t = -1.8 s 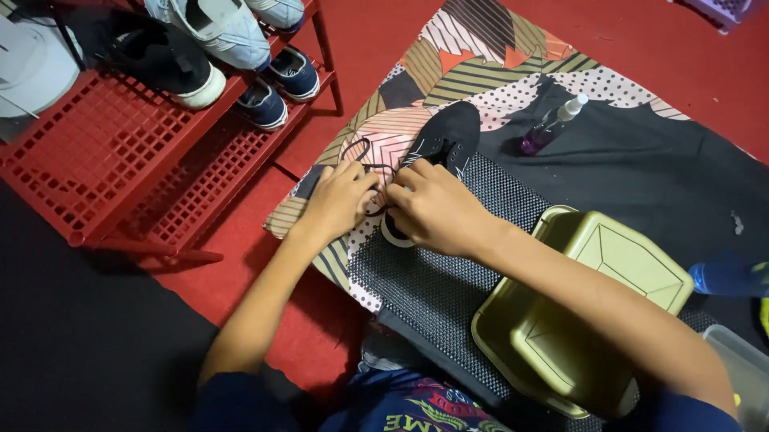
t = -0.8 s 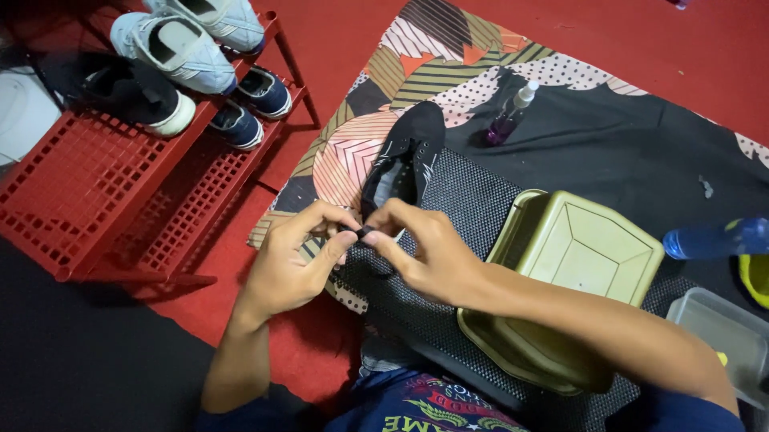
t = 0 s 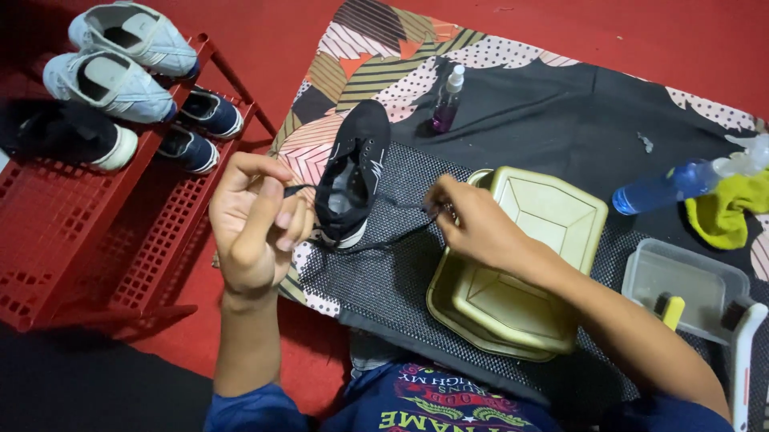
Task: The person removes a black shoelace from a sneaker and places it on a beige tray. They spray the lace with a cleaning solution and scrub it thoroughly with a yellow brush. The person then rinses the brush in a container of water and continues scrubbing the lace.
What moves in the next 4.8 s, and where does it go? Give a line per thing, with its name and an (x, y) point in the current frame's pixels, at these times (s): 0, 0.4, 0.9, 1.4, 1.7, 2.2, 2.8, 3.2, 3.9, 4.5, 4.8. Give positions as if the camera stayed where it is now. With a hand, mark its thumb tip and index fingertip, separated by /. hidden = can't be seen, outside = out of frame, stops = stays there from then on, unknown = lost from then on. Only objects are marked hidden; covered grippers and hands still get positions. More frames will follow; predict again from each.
black shoelace: (387, 222) (405, 226) (456, 217) (476, 265) (543, 258) (556, 250) (532, 257) (525, 259) (527, 264) (515, 267) (510, 268)
left hand: (273, 181)/(281, 172) (392, 185)/(398, 167) (375, 179)/(385, 175) (368, 275)/(374, 266) (551, 293)/(558, 250) (545, 253)/(517, 266) (520, 266)/(500, 269) (505, 268)/(493, 270) (502, 278)/(511, 276) (496, 279)/(498, 281) (488, 280)/(503, 274)
right hand: (438, 218)/(427, 206) (414, 262)/(407, 236) (560, 252)/(537, 259) (597, 267)/(589, 263) (580, 275)/(586, 271) (603, 232)/(591, 237) (577, 232)/(578, 231) stops

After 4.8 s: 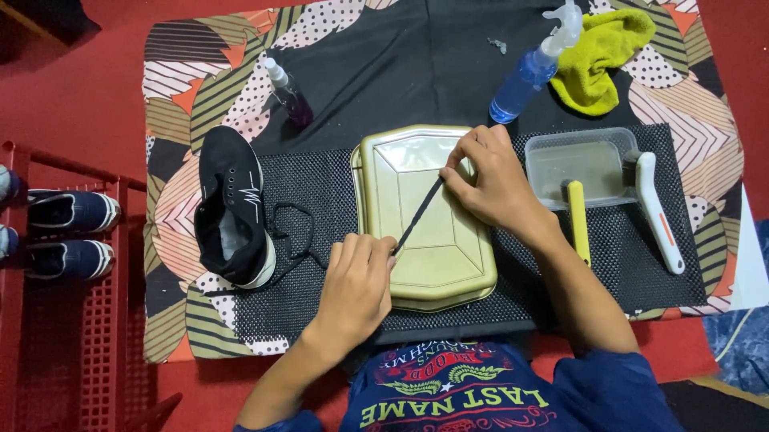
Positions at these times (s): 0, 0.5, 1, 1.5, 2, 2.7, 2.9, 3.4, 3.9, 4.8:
black shoelace: (404, 236) (405, 241) (415, 222) (414, 221) (416, 221) (424, 219) (425, 221) (424, 223) (424, 219) (422, 216)
yellow brush: (579, 222) (579, 222) (579, 222) (579, 222) (579, 222) (599, 212) (599, 214) (629, 201) (608, 209) (616, 206)
left hand: (387, 258)/(395, 247) (391, 263)/(392, 249) (389, 261)/(410, 236) (390, 261)/(408, 242) (398, 252)/(404, 247) (402, 245)/(406, 248) (405, 244)/(409, 247) (402, 246)/(410, 249) (402, 244)/(416, 242) (402, 240)/(413, 240)
right hand: (446, 170)/(453, 169) (447, 170)/(455, 170) (446, 170)/(454, 169) (445, 167)/(452, 165) (460, 161)/(460, 157) (573, 227)/(602, 225) (573, 226)/(598, 225) (604, 213)/(618, 206) (577, 220)/(592, 219) (576, 223)/(592, 219)

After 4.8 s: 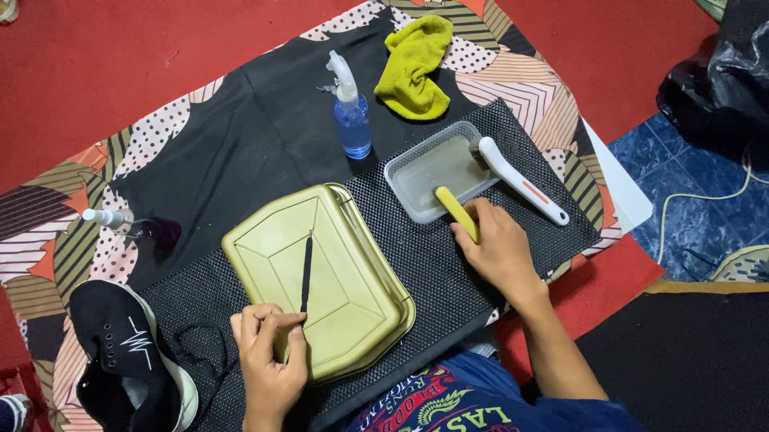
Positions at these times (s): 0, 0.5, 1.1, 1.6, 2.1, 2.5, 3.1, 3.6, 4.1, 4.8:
black shoelace: (305, 292) (305, 292) (305, 293) (305, 293) (304, 293) (304, 295) (230, 396) stops
yellow brush: (459, 214) (455, 200) (453, 200) (454, 199) (456, 195) (466, 189) (391, 229) (346, 264) (295, 280) (286, 293)
blue spray bottle: (350, 113) (350, 113) (350, 113) (350, 113) (350, 113) (350, 113) (350, 113) (350, 113) (338, 109) (360, 203)
left hand: (293, 326)/(304, 321) (291, 327)/(303, 323) (292, 328)/(304, 324) (293, 325)/(304, 322) (293, 326)/(303, 321) (291, 330)/(302, 324) (390, 329)/(382, 291) (360, 286)/(384, 258) (303, 290)/(330, 302) (293, 299)/(320, 314)
right hand: (454, 228)/(466, 217) (456, 214)/(464, 200) (457, 213)/(463, 202) (459, 211)/(469, 199) (471, 204)/(464, 206) (481, 199)/(475, 193) (405, 235)/(406, 245) (356, 254)/(355, 257) (300, 112)/(313, 59) (337, 238)/(328, 225)

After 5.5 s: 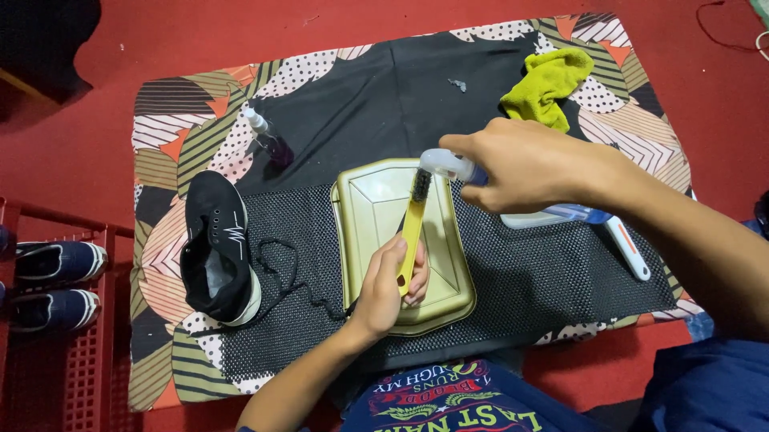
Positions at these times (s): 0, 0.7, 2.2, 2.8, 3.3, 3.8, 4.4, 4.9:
black shoelace: (315, 300) (315, 300) (315, 300) (315, 300) (315, 300) (380, 266) stops
yellow brush: (412, 230) (409, 231) (405, 235) (426, 241) (472, 237) (451, 231) (412, 259) (427, 214)
blue spray bottle: (487, 179) (481, 190) (483, 105) (487, 109) stops
left hand: (404, 241)/(423, 261) (402, 240)/(421, 260) (399, 247)/(418, 268) (419, 255)/(445, 273) (422, 302)/(430, 316) (368, 286)/(373, 286) (379, 290)/(378, 290) (373, 285)/(375, 291)
right hand: (471, 191)/(459, 173) (468, 203)/(454, 182) (472, 67)/(496, 53) (451, 235)/(436, 225) (472, 224)/(471, 226) (450, 246)/(451, 251) (422, 263)/(422, 260) (441, 230)/(436, 214)

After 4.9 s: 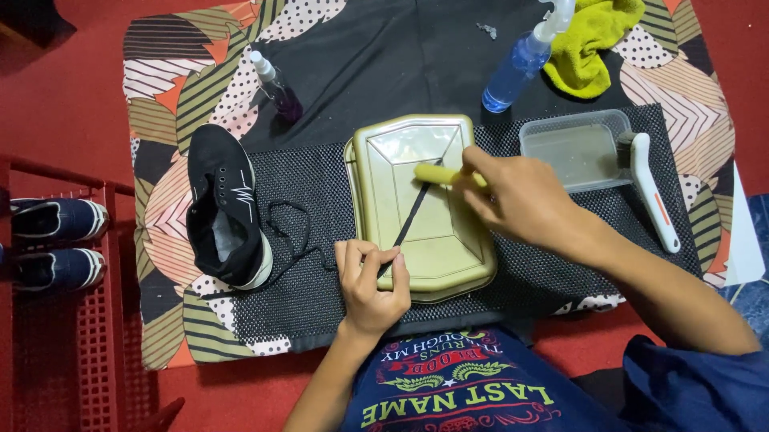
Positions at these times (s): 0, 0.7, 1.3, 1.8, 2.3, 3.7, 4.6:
black shoelace: (401, 233) (412, 212) (407, 227) (407, 228) (407, 230) (406, 231) (402, 236)
yellow brush: (454, 178) (431, 239) (457, 181) (463, 172) (466, 164) (465, 177) (434, 221)
right hand: (469, 196)/(465, 178) (436, 249)/(446, 238) (457, 192)/(473, 180) (458, 186)/(478, 170) (461, 174)/(482, 165) (459, 187)/(483, 177) (433, 232)/(451, 220)

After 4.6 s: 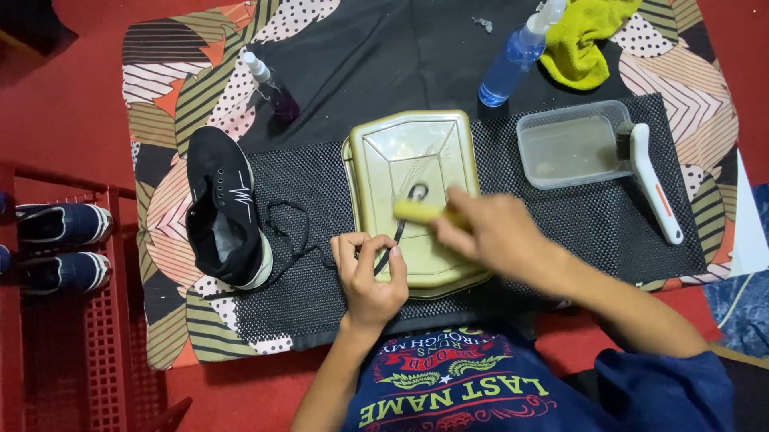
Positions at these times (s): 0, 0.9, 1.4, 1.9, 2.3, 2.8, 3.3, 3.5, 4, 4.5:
black shoelace: (399, 232) (400, 228) (397, 235) (398, 232) (400, 229) (402, 227) (401, 228) (407, 209) (399, 231) (402, 227)
yellow brush: (433, 216) (441, 201) (432, 220) (432, 217) (444, 185) (443, 191) (443, 195) (434, 227) (432, 215) (433, 211)
right hand: (431, 227)/(450, 215) (443, 215)/(467, 209) (433, 235)/(452, 226) (435, 229)/(452, 218) (446, 199)/(466, 186) (445, 206)/(467, 193) (447, 208)/(465, 196) (437, 239)/(450, 224) (436, 230)/(449, 215) (436, 223)/(452, 212)

